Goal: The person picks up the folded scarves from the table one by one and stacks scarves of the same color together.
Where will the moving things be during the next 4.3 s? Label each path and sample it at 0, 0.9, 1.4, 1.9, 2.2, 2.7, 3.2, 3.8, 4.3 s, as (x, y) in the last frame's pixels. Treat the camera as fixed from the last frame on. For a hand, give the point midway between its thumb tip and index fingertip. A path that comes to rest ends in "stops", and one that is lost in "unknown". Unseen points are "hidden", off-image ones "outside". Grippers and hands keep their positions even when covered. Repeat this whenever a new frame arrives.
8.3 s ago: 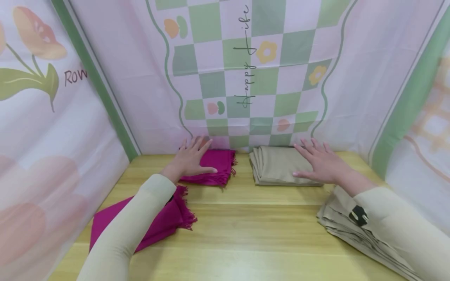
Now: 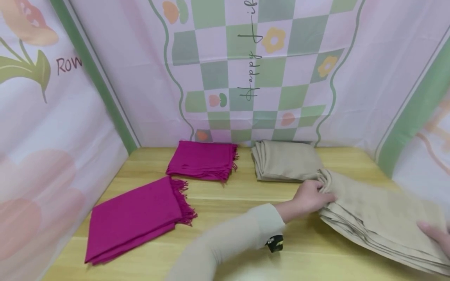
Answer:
folded beige scarf: (385, 219) (352, 209) (333, 208) (320, 213) (314, 216) (313, 218) stops
left hand: (337, 197) (313, 198) (299, 202) (292, 209) (288, 212) (287, 215) (279, 216) (275, 222) (273, 225)

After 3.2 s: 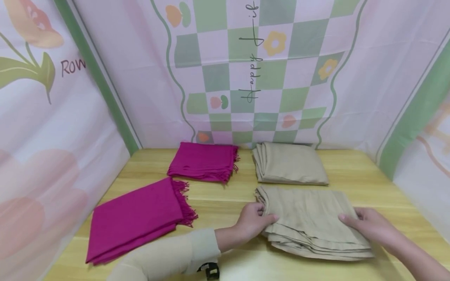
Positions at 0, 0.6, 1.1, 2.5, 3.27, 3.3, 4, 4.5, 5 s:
left hand: (279, 218) (275, 224) (274, 227) (269, 217) (266, 179) (266, 177) (270, 163) stops
right hand: (353, 211) (354, 214) (354, 216) (362, 213) (356, 181) (355, 180) (338, 167) (338, 167) (333, 171)

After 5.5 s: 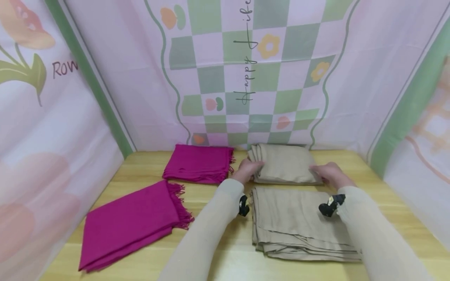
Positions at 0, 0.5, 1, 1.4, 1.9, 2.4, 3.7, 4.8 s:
left hand: (269, 162) (273, 166) (275, 166) (276, 167) (275, 166) (273, 166) (277, 161) (278, 162)
right hand: (323, 171) (321, 171) (319, 173) (320, 172) (320, 173) (320, 172) (324, 163) (325, 158)

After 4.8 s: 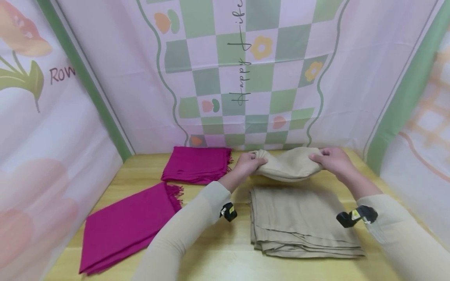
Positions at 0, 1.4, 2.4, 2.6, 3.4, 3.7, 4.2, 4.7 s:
folded beige scarf: (288, 165) (299, 170) (304, 187) (304, 189) (306, 200) (307, 205) (308, 209) (307, 212)
left hand: (274, 161) (280, 171) (279, 187) (278, 191) (284, 202) (286, 208) (285, 216) (283, 221)
right hand: (321, 156) (340, 161) (344, 179) (345, 182) (350, 195) (352, 200) (356, 206) (354, 214)

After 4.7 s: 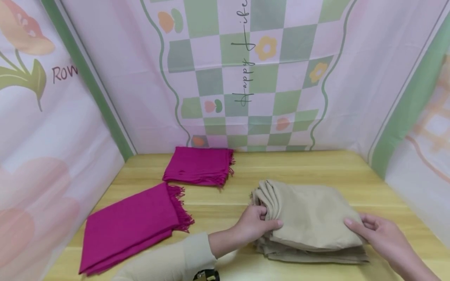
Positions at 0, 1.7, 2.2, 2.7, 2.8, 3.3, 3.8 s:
left hand: (286, 225) (283, 238) (283, 237) (280, 236) (279, 235) (266, 228) (245, 219)

